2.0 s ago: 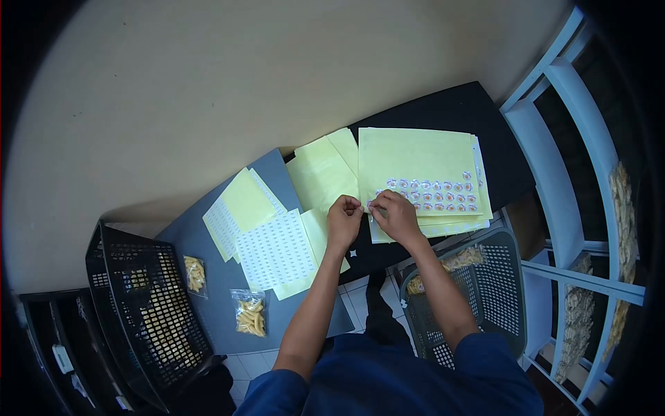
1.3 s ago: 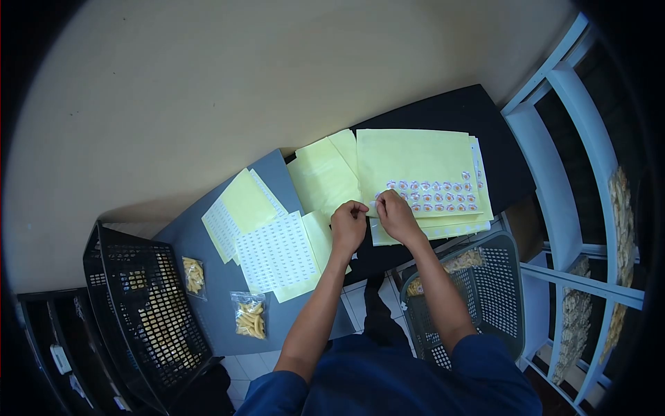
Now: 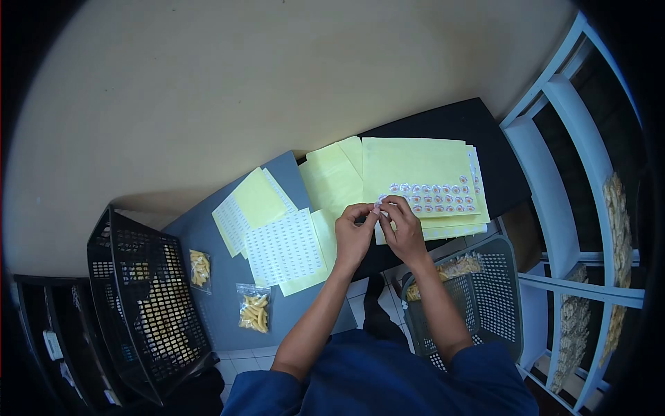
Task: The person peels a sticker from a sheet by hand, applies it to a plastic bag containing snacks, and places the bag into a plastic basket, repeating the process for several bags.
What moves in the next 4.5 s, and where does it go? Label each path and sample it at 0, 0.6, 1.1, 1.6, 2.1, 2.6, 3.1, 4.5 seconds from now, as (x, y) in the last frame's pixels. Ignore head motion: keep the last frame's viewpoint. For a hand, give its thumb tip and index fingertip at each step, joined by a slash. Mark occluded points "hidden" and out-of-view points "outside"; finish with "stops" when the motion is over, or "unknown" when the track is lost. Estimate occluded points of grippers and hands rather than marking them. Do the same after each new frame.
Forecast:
round pink and white sticker: (378, 210) (333, 254) (274, 311) (273, 317) (251, 312) (249, 312) (250, 309) (256, 314)
left hand: (373, 210)/(374, 205) (325, 255)/(329, 252) (241, 313)/(236, 301) (243, 314)/(246, 304) (235, 313)/(245, 309) (232, 311)/(242, 308) (240, 314)/(246, 302) (247, 323)/(248, 306)
right hand: (381, 215)/(382, 207) (331, 260)/(334, 253) (265, 318)/(271, 315) (261, 325)/(269, 323) (240, 320)/(249, 315) (238, 319)/(248, 315) (242, 318)/(248, 313) (247, 314)/(255, 293)

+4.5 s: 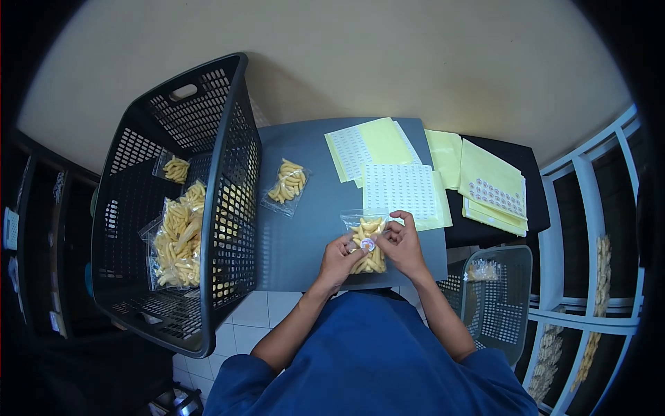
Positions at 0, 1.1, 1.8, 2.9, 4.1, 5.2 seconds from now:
clear bag of yellow snacks: (367, 243) (337, 227) (323, 222) stops
sheet of small white labels: (400, 191) (398, 193) (407, 192) (394, 186) (386, 187) (386, 187)
round pink and white sticker: (367, 244) (333, 227) (325, 222) stops
small white label: hidden hidden hidden (375, 208) hidden (383, 222)
left hand: (367, 248)/(366, 231) (323, 218)/(309, 201) (371, 215)/(366, 201) (374, 211)/(368, 199) (366, 224)/(363, 210) (366, 228)/(371, 221)
right hand: (373, 236)/(390, 216) (433, 208)/(442, 204) (442, 201)/(441, 200) (381, 209)/(382, 207) (434, 212)/(433, 210) (389, 223)/(391, 219)

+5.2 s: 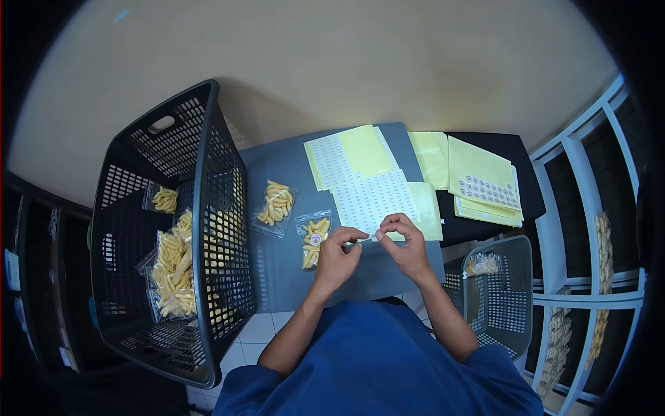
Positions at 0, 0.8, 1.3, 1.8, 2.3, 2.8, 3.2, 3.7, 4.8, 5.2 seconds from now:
clear bag of yellow snacks: (314, 241) (339, 243) (353, 245) (354, 244) (350, 246) (346, 250) (337, 253) (337, 252) (429, 243) (510, 265)
round pink and white sticker: (315, 239) (340, 243) hidden hidden hidden hidden hidden (342, 256) (425, 246) hidden
small white label: (373, 236) (357, 236) (345, 220) (345, 218) (343, 218) (338, 224) (330, 224) hidden hidden hidden
left hand: (356, 244)/(360, 236) (328, 232)/(328, 226) (345, 225)/(347, 214) (345, 224)/(346, 211) (341, 227)/(344, 216) (334, 226)/(341, 222) (324, 225)/(334, 223) (325, 231)/(332, 226) (416, 218)/(414, 220) (487, 237)/(488, 230)
right hand: (378, 238)/(380, 233) (355, 240)/(357, 234) (348, 224)/(351, 217) (347, 222)/(352, 216) (344, 222)/(351, 218) (341, 225)/(353, 225) (335, 223)/(349, 221) (345, 232)/(350, 219) (425, 244)/(429, 229) (513, 268)/(515, 265)

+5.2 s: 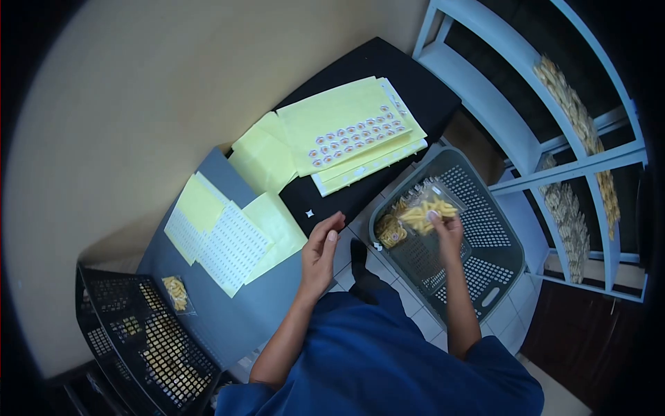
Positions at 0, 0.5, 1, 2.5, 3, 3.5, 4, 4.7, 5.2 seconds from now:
clear bag of yellow snacks: (428, 209) (418, 233) (435, 219) (404, 254) stops
clear bag of yellow snacks: (177, 294) (177, 294) (177, 294) (216, 305) (217, 326) (223, 333) (233, 337) (218, 326) (207, 337)
left hand: (334, 231)/(339, 214) (335, 248)/(340, 241) (361, 249)/(364, 244) (192, 319)/(189, 307) (204, 325)/(205, 323) (207, 327)/(208, 326) (209, 325)/(210, 326) (201, 313)/(191, 306) (221, 305)/(212, 297)
right hand: (432, 213)/(436, 204) (421, 237)/(423, 234) (443, 223)/(454, 219) (219, 315)/(216, 298) (206, 329)/(208, 323) (215, 331)/(216, 325) (228, 317)/(229, 315) (248, 250)/(259, 236) (242, 255)/(255, 226)

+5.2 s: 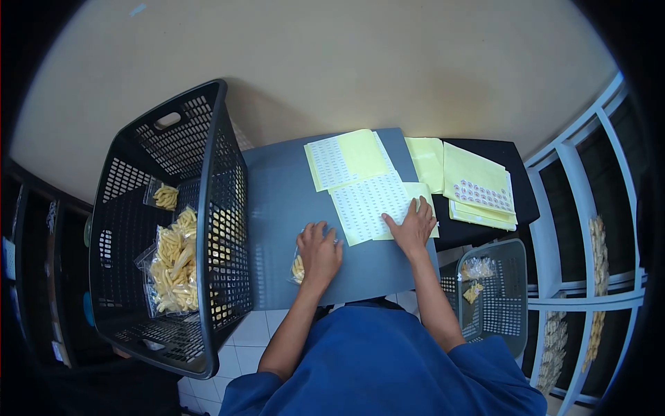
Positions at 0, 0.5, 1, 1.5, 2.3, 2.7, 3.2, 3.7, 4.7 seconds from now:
sheet of small white labels: (370, 206) (370, 204) (365, 210) (364, 210) (378, 201) (378, 195) (366, 192) stops
small white label: hidden hidden hidden hidden hidden hidden (347, 216) (347, 215) (362, 222)
left hand: (337, 243)/(333, 230) (353, 239)/(342, 225) (357, 235)/(344, 215) (359, 243)/(342, 217) (345, 222)/(322, 203) (337, 216)/(339, 212) (344, 217)/(347, 213) (349, 215)/(346, 209) (353, 233)/(358, 224)
right hand: (389, 216)/(415, 202) (387, 218)/(406, 207) (394, 219)/(399, 214) (381, 186)/(390, 182) (404, 181)/(407, 167) (404, 177)/(412, 164) (353, 217)/(354, 213) (368, 207)/(369, 207) (366, 224)/(367, 219)

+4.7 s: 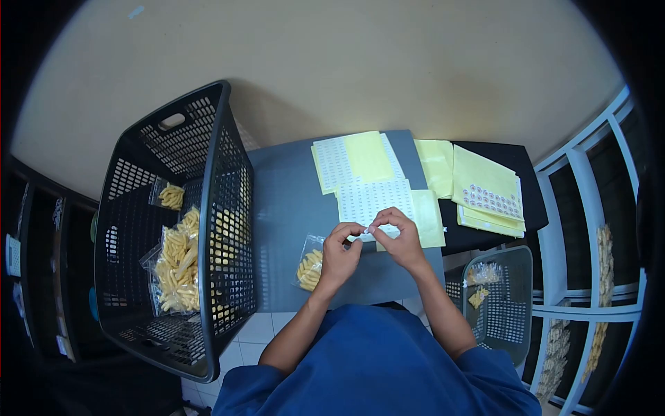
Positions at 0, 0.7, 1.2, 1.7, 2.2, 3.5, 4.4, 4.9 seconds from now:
clear bag of yellow snacks: (310, 266) (333, 252) (362, 251) (362, 250) (363, 252) (361, 247) (349, 251) (349, 251)
small white label: (368, 229) (374, 245) (353, 224) (353, 223) (350, 224) (342, 221) hidden hidden
left hand: (358, 240)/(363, 231) (325, 239)/(327, 234) (351, 231)/(354, 222) (353, 229)/(356, 220) (348, 230)/(353, 222) (340, 223)/(347, 222) (467, 202)/(466, 196) (462, 195)/(465, 184)
right hand: (372, 231)/(373, 226) (375, 249)/(377, 243) (356, 228)/(358, 221) (355, 226)/(358, 221) (353, 226)/(360, 220) (385, 240)/(395, 225) (479, 193)/(478, 190) (505, 188)/(506, 185)

